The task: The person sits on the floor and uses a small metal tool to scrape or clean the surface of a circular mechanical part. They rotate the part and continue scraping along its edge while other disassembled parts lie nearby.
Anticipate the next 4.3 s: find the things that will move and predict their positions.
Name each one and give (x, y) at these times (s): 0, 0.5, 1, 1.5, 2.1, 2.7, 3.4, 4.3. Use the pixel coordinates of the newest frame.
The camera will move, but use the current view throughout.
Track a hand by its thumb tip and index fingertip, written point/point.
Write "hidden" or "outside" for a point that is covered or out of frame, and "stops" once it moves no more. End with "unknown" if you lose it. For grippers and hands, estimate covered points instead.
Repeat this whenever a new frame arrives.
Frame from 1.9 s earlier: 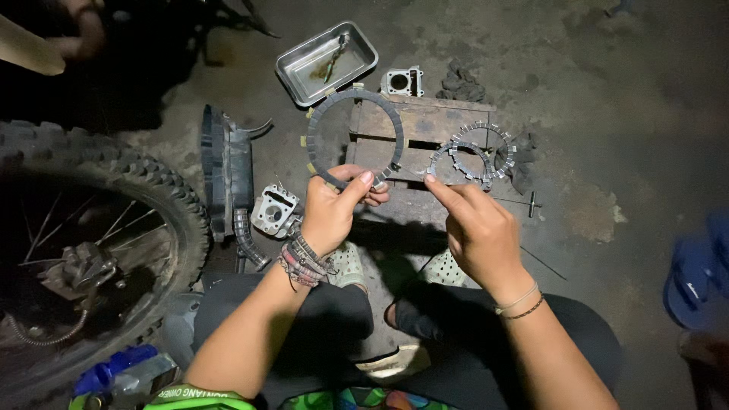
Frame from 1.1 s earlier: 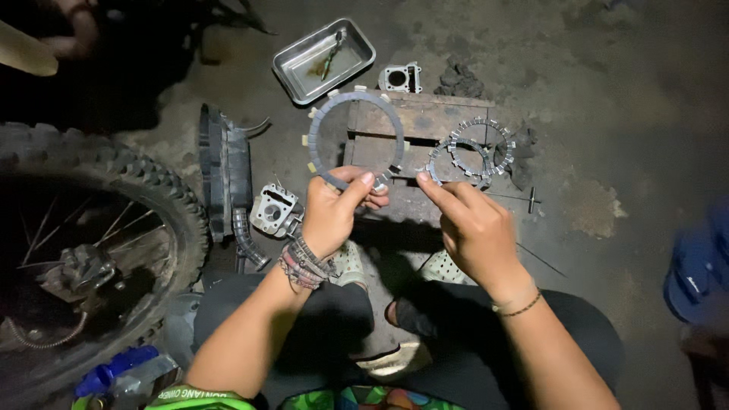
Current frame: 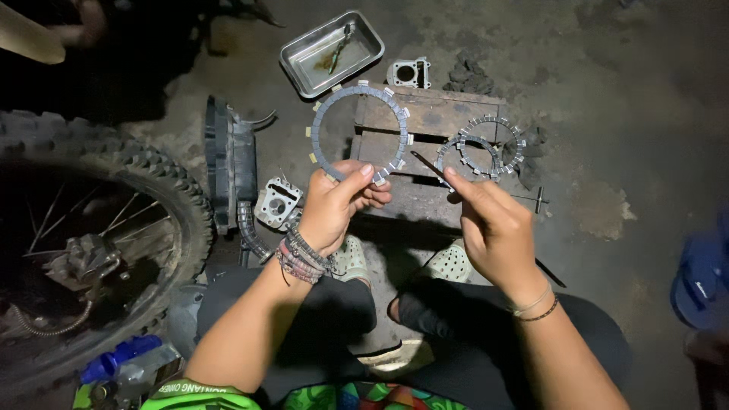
dark clutch friction ring with tabs: (360, 136) (367, 139) (370, 143) (372, 147) (344, 126) (357, 136) (369, 142) (354, 135)
thin rusty metal blade: (433, 169) (422, 174) (415, 172) (409, 172) (420, 170) stops
left hand: (370, 167)/(381, 174) (379, 173)/(386, 182) (386, 177)/(391, 185) (386, 180)/(393, 187) (359, 163)/(369, 167) (374, 173)/(380, 178) (379, 176)/(388, 184) (369, 169)/(380, 173)
right hand: (472, 206)/(446, 176) (458, 213)/(434, 184) (459, 208)/(429, 183) (451, 210)/(424, 182) (466, 207)/(435, 182) (456, 208)/(428, 184) (453, 204)/(426, 186) (461, 205)/(432, 184)

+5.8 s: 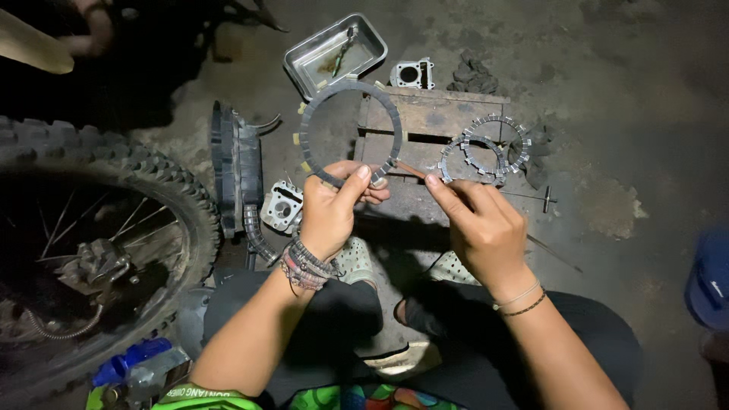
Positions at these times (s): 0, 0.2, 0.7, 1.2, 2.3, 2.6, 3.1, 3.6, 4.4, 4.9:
dark clutch friction ring with tabs: (351, 134) (355, 137) (362, 144) (356, 136) (352, 135) (359, 137) (385, 154) (357, 142) (424, 193) (419, 248)
thin rusty metal blade: (415, 172) (417, 172) (408, 165) (423, 169) (425, 165) (421, 173) (413, 168) (448, 157) (462, 167) (441, 181)
left hand: (368, 170)/(379, 170) (371, 173)/(382, 173) (379, 178)/(389, 181) (370, 169)/(380, 172) (369, 168)/(381, 169) (374, 172)/(386, 171) (401, 187)/(408, 189) (377, 172)/(390, 169) (401, 198)/(373, 131) (413, 218)/(401, 213)
right hand: (457, 200)/(430, 184) (460, 200)/(433, 179) (451, 200)/(423, 176) (463, 200)/(435, 180) (464, 202)/(438, 175) (461, 203)/(431, 181) (448, 200)/(421, 177) (449, 189)/(446, 160) (464, 186)/(461, 186) (437, 208)/(430, 211)

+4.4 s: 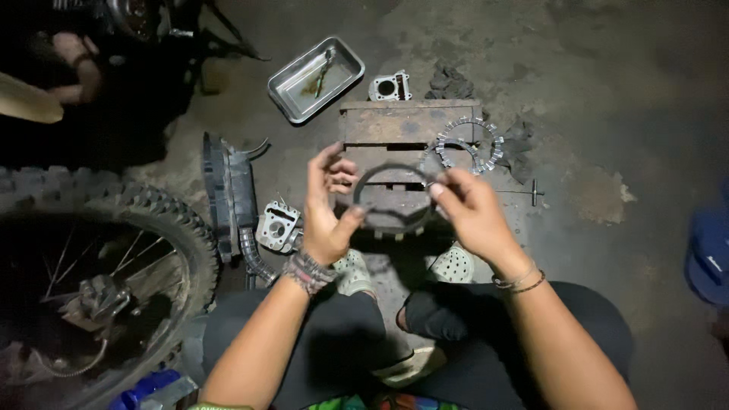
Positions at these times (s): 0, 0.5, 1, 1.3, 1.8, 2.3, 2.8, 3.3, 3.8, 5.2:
dark clutch friction ring with tabs: (395, 199) (398, 252) (376, 214) (373, 211) (385, 218) (384, 220) (382, 219) stops
thin rusty metal blade: (431, 171) (412, 187) (418, 178) (386, 199) (384, 200) (377, 200) (373, 199) (379, 198) (375, 198) (371, 199)
left hand: (369, 206)/(340, 147) (389, 224)/(378, 220) (344, 189)/(352, 192) (344, 188)/(352, 193) (354, 195)/(367, 204) (353, 195)/(363, 209) (352, 196)/(364, 210) (348, 190)/(361, 212) stops
right hand: (435, 189)/(432, 189) (411, 212)/(405, 216) (432, 208)/(420, 176) (402, 235)/(388, 190) (404, 238)/(383, 194) (398, 241)/(374, 199) (400, 236)/(372, 198) (401, 236)/(378, 195) (398, 240)/(374, 198) (395, 234)/(371, 197)

